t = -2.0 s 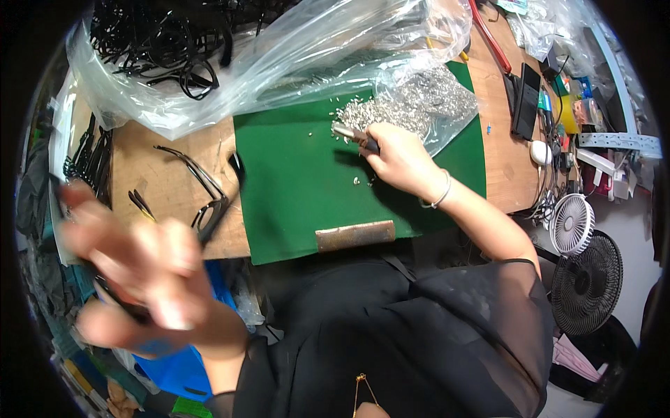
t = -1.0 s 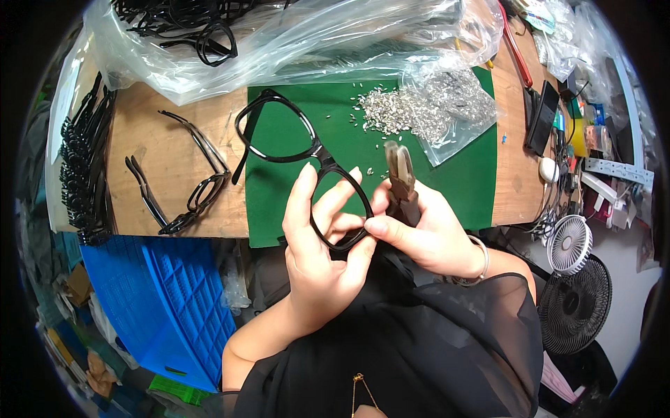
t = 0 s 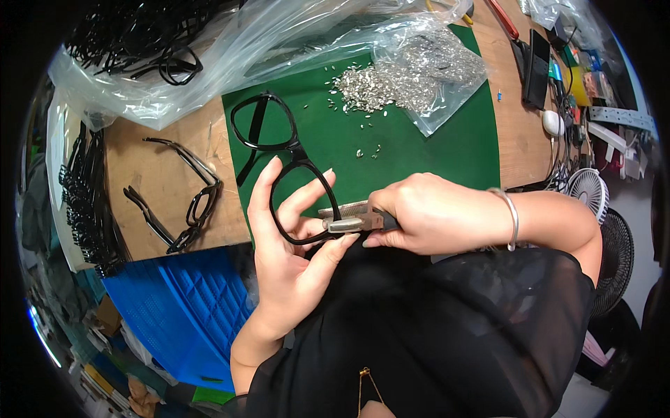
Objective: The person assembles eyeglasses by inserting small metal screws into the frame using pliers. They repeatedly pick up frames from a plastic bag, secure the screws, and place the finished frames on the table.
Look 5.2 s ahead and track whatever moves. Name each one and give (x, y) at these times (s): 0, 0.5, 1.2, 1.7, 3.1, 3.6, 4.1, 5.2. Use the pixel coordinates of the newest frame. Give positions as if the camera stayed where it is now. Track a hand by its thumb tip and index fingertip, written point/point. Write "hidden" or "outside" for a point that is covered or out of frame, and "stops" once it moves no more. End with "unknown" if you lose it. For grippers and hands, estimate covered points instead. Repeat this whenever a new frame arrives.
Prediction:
metal pliers: (368, 220) (371, 124) (359, 122) (377, 153) (368, 202) (389, 181) (386, 166) (394, 140)
black eyeglass frame: (297, 154) (313, 186) (330, 212) (342, 212) (248, 214) (185, 204) (185, 218) (185, 218)
black eyeglass frame: (179, 65) (179, 65) (179, 65) (179, 65) (179, 65) (179, 65) (124, 57) (296, 160)
left hand: (352, 238)/(274, 161) (348, 252)/(295, 194) (350, 228)/(338, 208) (374, 235)/(346, 196) (267, 228)/(260, 206) (212, 207)/(181, 179) (84, 54)/(101, 34) (364, 241)/(260, 170)
right hand: (375, 243)/(393, 222) (376, 139)/(378, 129) (370, 133)/(375, 125) (346, 184)/(352, 182) (366, 223)/(367, 199) (379, 203)/(381, 184) (387, 181)/(386, 163) (376, 166)/(384, 156)

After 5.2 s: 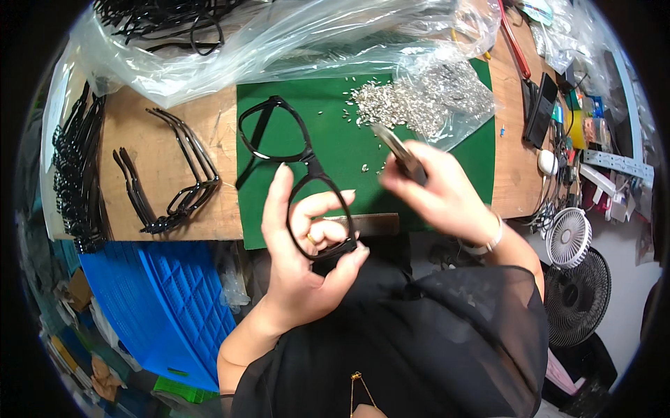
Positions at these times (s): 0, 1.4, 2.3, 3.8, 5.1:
metal pliers: (405, 160) (391, 197) (367, 242) (392, 196) (393, 195)
black eyeglass frame: (312, 164) (293, 156) (321, 165) (341, 226) (334, 252)
left hand: (365, 253)/(276, 168) (364, 234)/(277, 178) (350, 257)/(278, 170) (367, 249)/(342, 209) (363, 287)/(348, 232)
right hand: (385, 182)/(392, 174) (362, 226)/(358, 215) (370, 261)/(382, 240) (355, 210)/(363, 204) (363, 235)/(365, 220)

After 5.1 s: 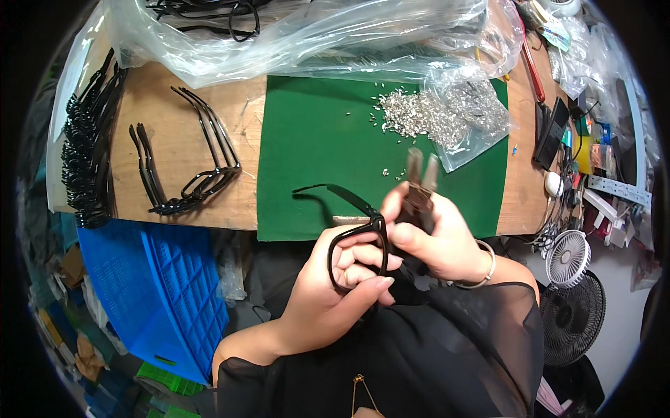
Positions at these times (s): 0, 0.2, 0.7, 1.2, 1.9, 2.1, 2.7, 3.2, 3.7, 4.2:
metal pliers: (418, 196) (403, 246) (384, 253) (395, 206) (396, 198) (415, 215) (416, 175) (393, 176) (438, 209) (416, 204)
black eyeglass frame: (361, 246) (351, 261) (350, 274) (232, 190) (202, 186) (195, 185) (176, 182) stops
black eyeglass frame: hidden hidden hidden hidden (225, 22) outside (321, 183) (339, 167) (346, 158) (350, 160)
left hand: (380, 284)/(370, 230) (365, 293)/(362, 249) (351, 287)/(359, 264) (261, 208)/(257, 185) (235, 40)/(218, 32) outside (351, 263)/(321, 206) (366, 246)/(296, 168) (381, 238)/(328, 168) (390, 245)/(327, 167)
right hand: (387, 232)/(389, 219) (393, 257)/(396, 236) (383, 256)/(388, 237) (382, 219)/(389, 203) (387, 213)/(390, 199) (406, 223)/(407, 207) (416, 191)/(419, 170) (403, 188)/(410, 179) (395, 225)/(405, 217) (386, 234)/(383, 223)

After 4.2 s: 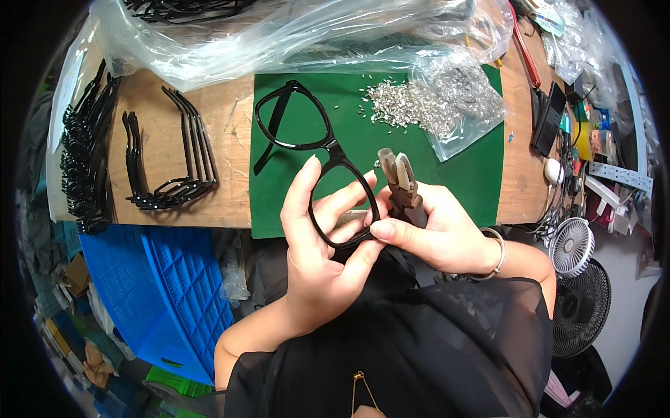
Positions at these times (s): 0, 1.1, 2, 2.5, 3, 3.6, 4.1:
metal pliers: (405, 195) (384, 246) (393, 170) (388, 199) (403, 192) (408, 195) (384, 245)
black eyeglass frame: (335, 153) (339, 166) (341, 232) (341, 228) (352, 237) (358, 242) (330, 266)
left hand: (380, 238)/(311, 161) (368, 257)/(307, 166) (356, 280)/(328, 222) (362, 249)/(339, 211) (372, 262)/(351, 215) (374, 270)/(357, 225) (352, 297)/(346, 255)
right hand: (374, 227)/(372, 216) (389, 263)/(406, 249) (402, 181)/(407, 172) (354, 213)/(360, 207) (361, 216)/(369, 204) (370, 222)/(374, 207) (383, 259)/(381, 239)

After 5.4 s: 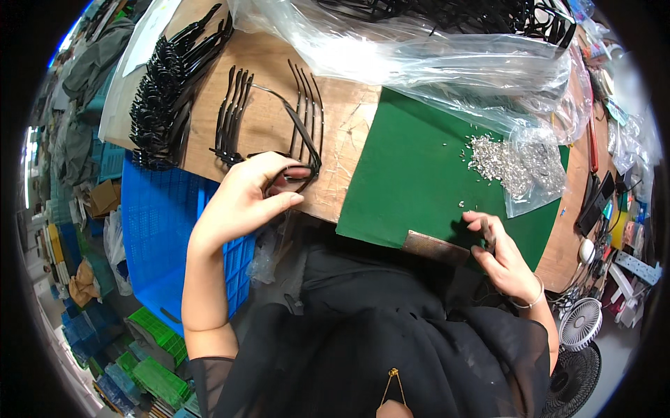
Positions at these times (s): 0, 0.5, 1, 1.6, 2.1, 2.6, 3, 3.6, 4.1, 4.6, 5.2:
metal pliers: (488, 238) (484, 209) (480, 219) (457, 218) (476, 234) (461, 245) (473, 239) (468, 249) (475, 222) (476, 183) (505, 241)
black eyeglass frame: (262, 159) (261, 159) (169, 145) hidden hidden hidden hidden hidden hidden hidden hidden
black eyeglass frame: (263, 155) (263, 152) (171, 139) hidden hidden hidden hidden hidden hidden hidden hidden
black eyeglass frame: (288, 167) (263, 147) (170, 135) hidden hidden hidden hidden hidden hidden hidden hidden
black eyeglass frame: hidden hidden hidden hidden hidden hidden outside (292, 73) (407, 192) (433, 203) (453, 183)
small stack of black eyeglass frames: (241, 161) (269, 163) (174, 149) stops
left hand: (297, 196)/(305, 166) (280, 176)/(273, 162) (181, 152)/(176, 146) (377, 97)/(379, 70) unknown
right hand: (475, 251)/(471, 229) (468, 222)/(469, 222) (464, 229)/(468, 228) (450, 228)/(455, 221) (458, 231)/(463, 228) (454, 242)/(460, 238) (459, 237)/(464, 232) (465, 249)/(469, 240) (484, 230)/(489, 204) (478, 197)/(486, 194) (470, 248)/(477, 240)

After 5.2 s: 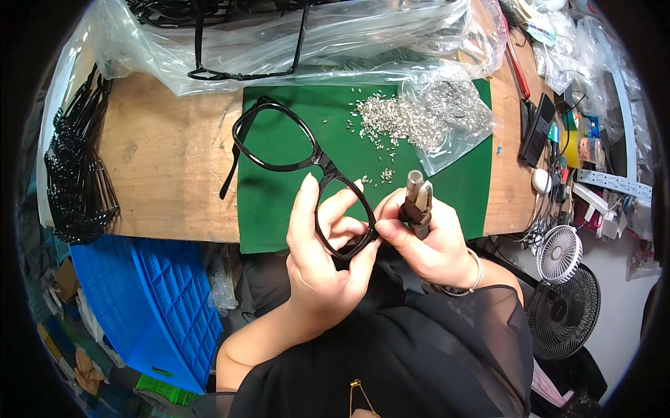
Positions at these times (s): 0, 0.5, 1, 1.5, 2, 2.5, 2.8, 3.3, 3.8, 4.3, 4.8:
metal pliers: (418, 209) (400, 203) (376, 260) (371, 237) (381, 178) (381, 192) (399, 218) (403, 203) (396, 191) (393, 213) (369, 269)
black eyeglass frame: (326, 165) (337, 166) (318, 177) (316, 172) (310, 218) (329, 230) (343, 238) (349, 244) (352, 243) (341, 257) (330, 287)
left hand: (368, 243)/(304, 177) (376, 255)/(309, 174) (359, 271)/(285, 179) (344, 257)/(291, 173) (333, 273)/(290, 216) (342, 255)/(341, 246) (366, 262)/(348, 221) (367, 269)/(355, 225) (367, 271)/(354, 227) (359, 295)/(350, 243) (341, 313)/(343, 283)
right hand: (375, 230)/(382, 219) (372, 244)/(367, 236) (379, 285)/(380, 263) (377, 256)/(380, 236) (388, 197)/(390, 182) (383, 204)/(386, 191) (362, 223)/(369, 218) (364, 219)/(369, 211) (362, 218)/(368, 211) (360, 245)/(363, 223) (372, 278)/(372, 258)

